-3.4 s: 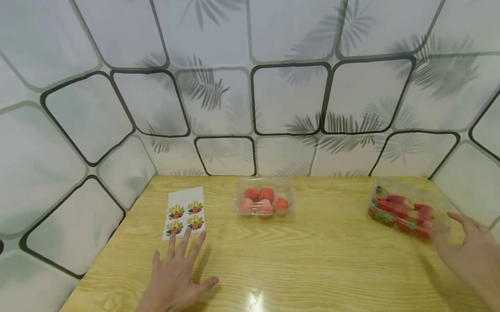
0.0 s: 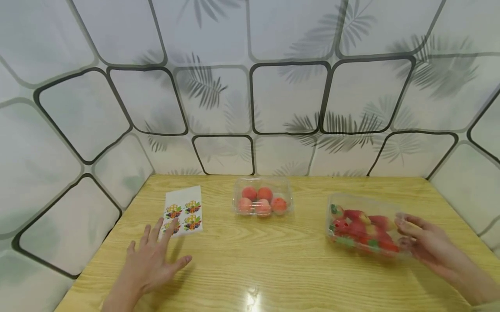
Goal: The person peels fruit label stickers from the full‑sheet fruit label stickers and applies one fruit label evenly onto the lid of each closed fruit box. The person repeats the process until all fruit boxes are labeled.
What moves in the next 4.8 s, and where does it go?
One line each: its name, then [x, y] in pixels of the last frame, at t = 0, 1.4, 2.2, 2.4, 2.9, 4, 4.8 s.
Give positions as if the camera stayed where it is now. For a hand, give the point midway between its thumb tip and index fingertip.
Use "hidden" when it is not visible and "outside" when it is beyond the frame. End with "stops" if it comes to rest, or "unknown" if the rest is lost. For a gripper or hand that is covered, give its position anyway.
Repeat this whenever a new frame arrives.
clear plastic box of strawberries: [369, 228] [320, 249] [315, 253] stops
left hand: [185, 236] [155, 230] [158, 230] [158, 229] [169, 228] [212, 231] [170, 214]
right hand: [397, 219] [345, 231] [339, 236] [339, 237] [340, 236] stops

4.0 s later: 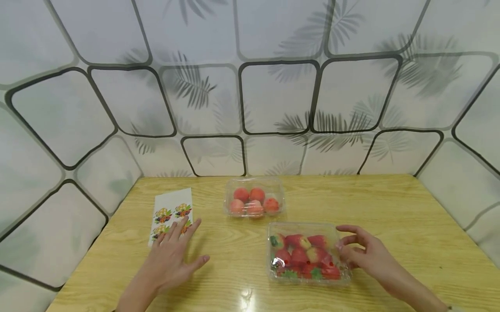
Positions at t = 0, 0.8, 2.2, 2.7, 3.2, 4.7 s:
white sheet of fruit stickers: [173, 216] [173, 216] [171, 219] [174, 220] [177, 220] [191, 214]
colorful fruit label sticker: [183, 210] [183, 210] [181, 213] [185, 212] [188, 212] [204, 206]
left hand: [203, 235] [159, 218] [159, 228] [158, 220] [159, 223] [172, 223]
right hand: [337, 236] [336, 236] [311, 252] stops

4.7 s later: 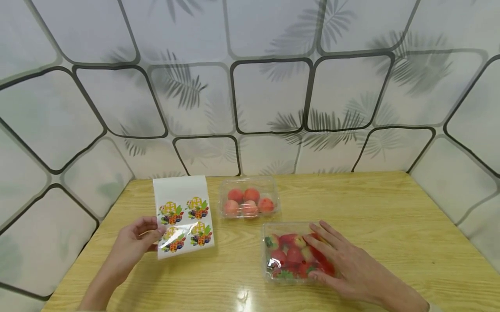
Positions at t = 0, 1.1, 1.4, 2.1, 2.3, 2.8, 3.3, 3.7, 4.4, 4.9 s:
white sheet of fruit stickers: [184, 217] [230, 230] [238, 234] [257, 240] [263, 242] [269, 242] [268, 247] [268, 252] stops
colorful fruit label sticker: [198, 208] [244, 223] [252, 226] [271, 231] [276, 234] [282, 231] [281, 233] [278, 235] [278, 237] [275, 240]
left hand: [164, 226] [210, 238] [218, 241] [237, 243] [241, 245] [247, 246] [248, 224] [267, 226] stops
right hand: [306, 254] [306, 254] [305, 254] [305, 253] [303, 248] [291, 220] [285, 227] [281, 229] [278, 230] [277, 237]

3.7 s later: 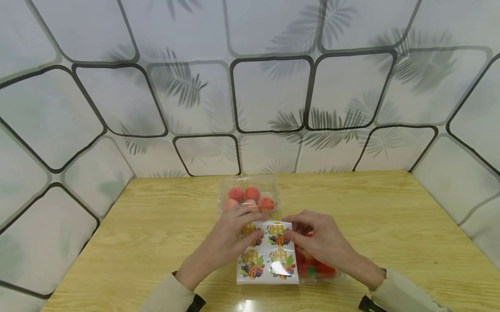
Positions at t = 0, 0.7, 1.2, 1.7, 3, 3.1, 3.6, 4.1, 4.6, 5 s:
white sheet of fruit stickers: [268, 251] [268, 254] [265, 254] [262, 253] [258, 253] [259, 252] [257, 253] stops
colorful fruit label sticker: [278, 235] [278, 237] [276, 240] [272, 242] [271, 252] [271, 252] [269, 253] stops
left hand: [267, 226] [267, 228] [264, 227] [259, 228] [253, 228] [253, 228] [251, 228] stops
right hand: [282, 229] [278, 230] [277, 236] [276, 241] [273, 247] [273, 247] [272, 250] [271, 251] stops

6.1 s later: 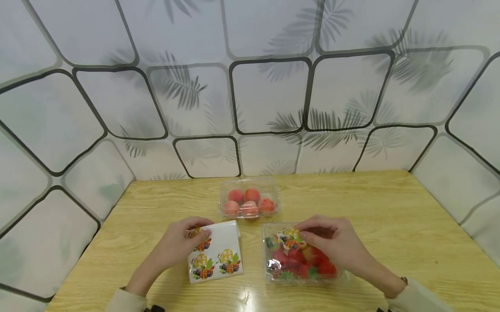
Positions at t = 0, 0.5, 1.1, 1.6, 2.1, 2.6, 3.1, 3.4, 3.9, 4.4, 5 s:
white sheet of fruit stickers: [215, 251] [195, 250] [181, 239] stops
colorful fruit label sticker: [291, 238] [297, 240] [299, 240] [300, 240] [300, 239] [300, 240] [300, 244] [299, 243] [297, 244] [296, 245] [294, 246]
left hand: [213, 228] [197, 227] [185, 220] [190, 233] [256, 235] [285, 247] [283, 251] stops
right hand: [297, 232] [304, 232] [305, 232] [306, 232] [306, 231] [307, 231] [306, 232] [305, 232] [302, 234] [299, 235] [298, 241]

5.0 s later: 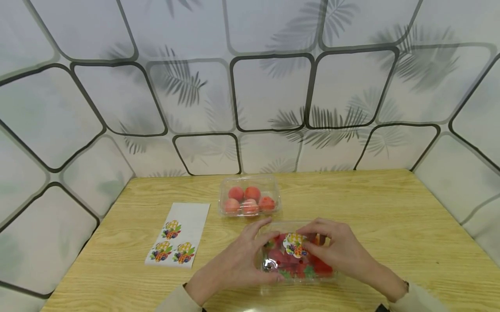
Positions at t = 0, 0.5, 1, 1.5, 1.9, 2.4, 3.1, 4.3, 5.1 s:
right hand: [298, 240] [298, 241] [298, 243] [297, 241] [297, 241] [296, 241] [305, 231] [301, 230] [319, 225]

